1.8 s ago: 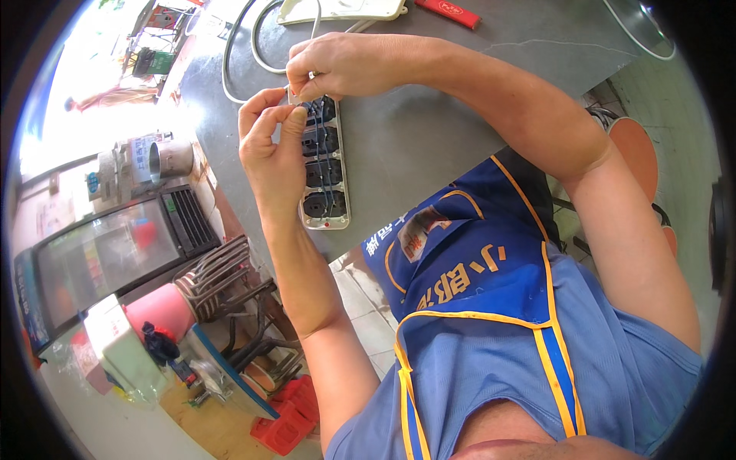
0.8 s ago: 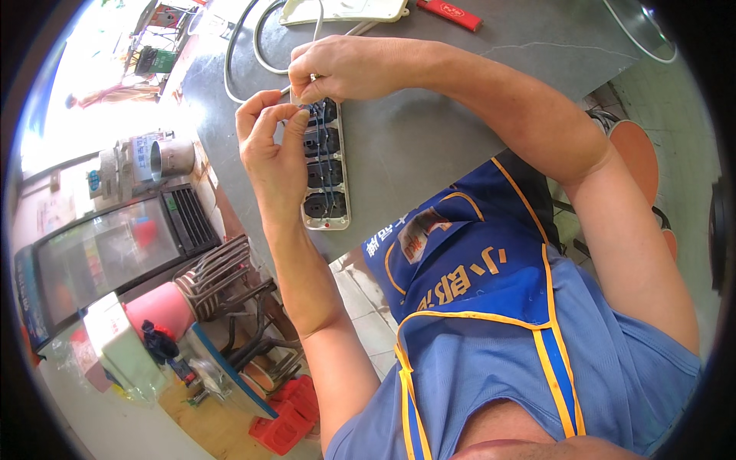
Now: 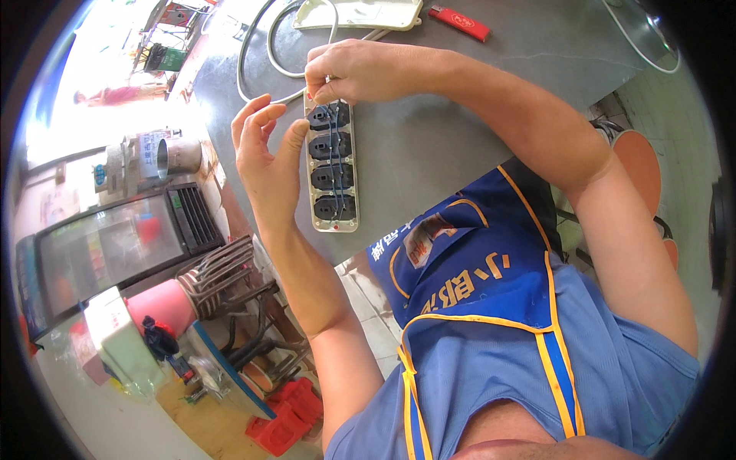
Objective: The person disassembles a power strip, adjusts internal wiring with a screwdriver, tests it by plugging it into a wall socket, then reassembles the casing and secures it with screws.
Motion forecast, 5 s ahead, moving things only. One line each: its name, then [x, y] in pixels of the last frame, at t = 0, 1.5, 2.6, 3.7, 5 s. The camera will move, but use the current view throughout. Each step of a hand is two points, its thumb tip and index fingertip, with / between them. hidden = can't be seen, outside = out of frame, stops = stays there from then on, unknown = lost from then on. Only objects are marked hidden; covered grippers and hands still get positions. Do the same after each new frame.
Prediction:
left hand: [304, 121]/[282, 108] [329, 114]/[324, 111] [311, 107]/[313, 110] [325, 130]/[326, 127] [328, 127]/[328, 125]
right hand: [315, 98]/[324, 94] [330, 105]/[334, 104] [318, 96]/[330, 90] [346, 101]/[356, 94] [344, 102]/[353, 96]

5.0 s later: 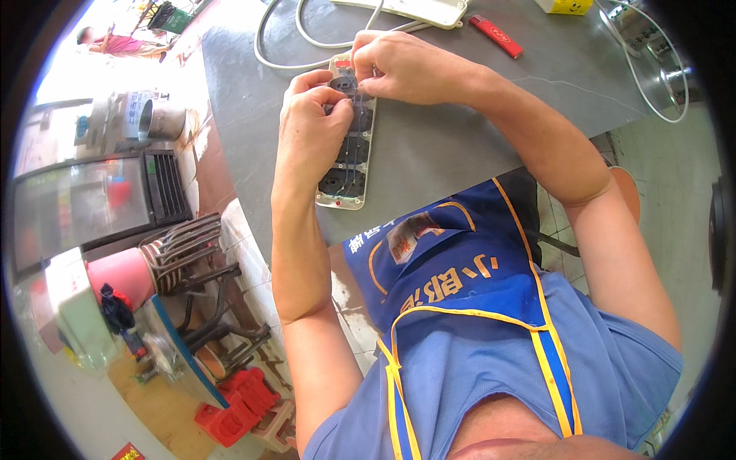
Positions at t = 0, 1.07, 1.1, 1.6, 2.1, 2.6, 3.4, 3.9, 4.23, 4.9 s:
open power strip body with black sockets: [351, 136] [357, 135] [357, 135] [359, 134] [359, 132] [363, 129] [378, 121] [378, 129] [383, 128] [389, 120]
left hand: [344, 103]/[342, 102] [345, 93]/[346, 91] [345, 93]/[346, 91] [345, 90]/[347, 88] [347, 84]/[346, 82] [333, 81]/[335, 75] [345, 77]/[343, 64] [342, 82]/[345, 69] [349, 79]/[345, 64] [348, 76]/[343, 58]
right hand: [367, 81]/[376, 78] [363, 81]/[368, 76] [364, 81]/[369, 76] [353, 75]/[359, 70] [352, 68]/[356, 64] [373, 72]/[350, 65] [392, 67]/[370, 77] [379, 70]/[362, 67] [377, 66]/[359, 67] [384, 66]/[380, 61]

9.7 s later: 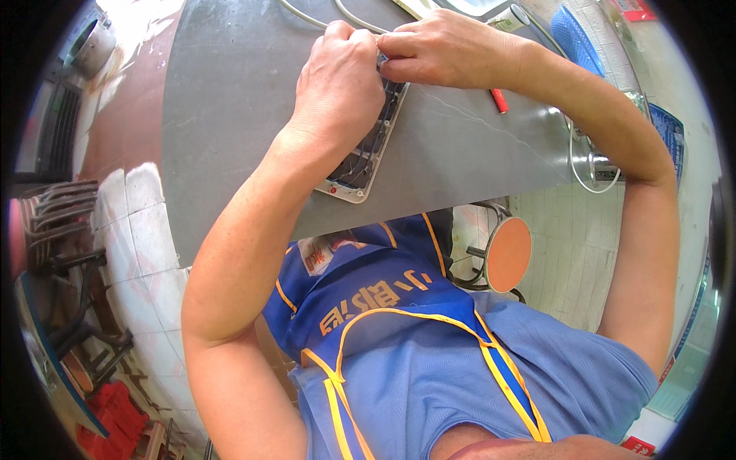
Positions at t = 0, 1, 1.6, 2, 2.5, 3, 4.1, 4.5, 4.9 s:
open power strip body with black sockets: [375, 129] [357, 91] [357, 59] [349, 66] [343, 70] [345, 77] [359, 76] [343, 67] [341, 73]
small thin screwdriver: hidden hidden [496, 92] [481, 80] hidden hidden [498, 75] hidden hidden
left hand: [362, 62]/[364, 52] [365, 21]/[364, 48] [379, 2]/[359, 27] outside/[358, 26] outside/[370, 25] outside/[378, 31] outside/[372, 26] outside/[368, 21] outside/[380, 29]
right hand: [407, 67]/[392, 67] [413, 46]/[405, 44] [394, 23]/[393, 24] [372, 24]/[385, 25] [401, 26]/[406, 19] [409, 32]/[405, 23] [393, 25]/[392, 25] [405, 9]/outside [402, 36]/[396, 28]

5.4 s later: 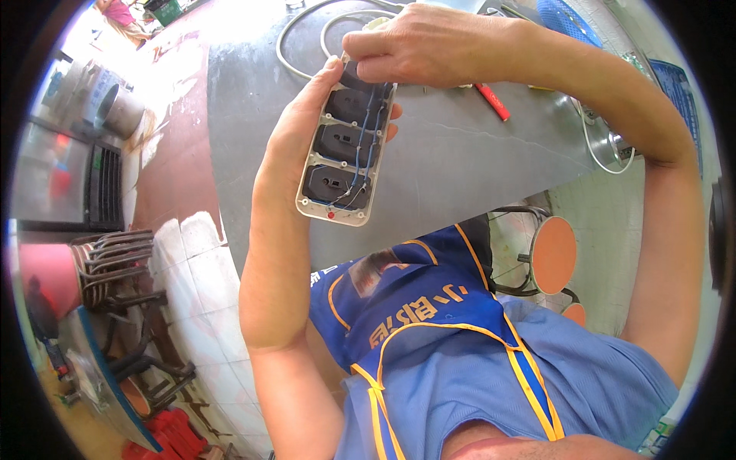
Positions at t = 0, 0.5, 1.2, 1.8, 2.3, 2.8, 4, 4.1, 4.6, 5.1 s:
open power strip body with black sockets: [348, 129] [354, 124] [356, 107] [340, 107] [318, 115] [333, 108] [341, 117] [341, 118] [343, 122] [340, 126]
small thin screwdriver: hidden hidden hidden hidden [422, 127] [431, 133] [435, 138] [435, 138] [437, 141] [448, 147]
left hand: [333, 60]/[375, 84] [332, 56]/[380, 71] [322, 49]/[348, 60] [301, 57]/[341, 59] [283, 70]/[324, 63] [309, 71]/[330, 60] [317, 75]/[343, 70] [319, 75]/[343, 69] [320, 76]/[342, 69] [317, 81]/[346, 76]
right hand: [392, 75]/[380, 66] [383, 69]/[363, 57] [359, 44]/[374, 45] [357, 27]/[359, 17] [376, 65]/[360, 58] [375, 73]/[352, 53] [378, 76]/[358, 57] [378, 77]/[358, 56] [375, 84]/[354, 57] [378, 83]/[362, 66]

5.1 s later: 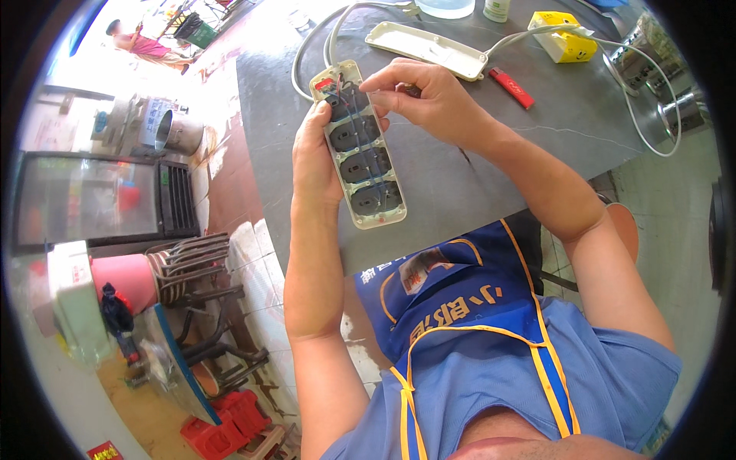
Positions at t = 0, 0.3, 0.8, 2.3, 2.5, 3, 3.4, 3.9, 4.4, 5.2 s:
open power strip body with black sockets: [359, 144] [363, 137] [365, 141] [351, 142] [340, 142] [345, 137] [339, 146] [294, 142] [294, 146] [292, 160]
white power strip back cover: [427, 49] [427, 49] [427, 49] [427, 49] [427, 49] [427, 49] [427, 49] [423, 41] [539, 74] [541, 96]
grey power cord: [297, 69] [297, 69] [297, 69] [297, 69] [297, 69] [297, 69] [297, 69] [297, 69] [297, 69] [396, 94]
small thin screwdriver: [461, 151] [380, 94] hidden hidden hidden hidden hidden hidden hidden hidden
left hand: [326, 108]/[355, 95] [323, 103]/[346, 87] [320, 95]/[359, 84] [292, 104]/[327, 86] [283, 104]/[323, 79] [288, 97]/[329, 81] [285, 102]/[321, 84] [234, 121]/[269, 85] [226, 127]/[268, 89] [232, 138]/[273, 109]
right hand: [377, 101]/[359, 87] [377, 104]/[369, 89] [372, 92]/[369, 87] [344, 92]/[342, 80] [351, 74]/[344, 61] [358, 86]/[350, 78] [347, 105]/[348, 90] [431, 70]/[438, 39] [565, 116]/[569, 91] [515, 40]/[513, 36]

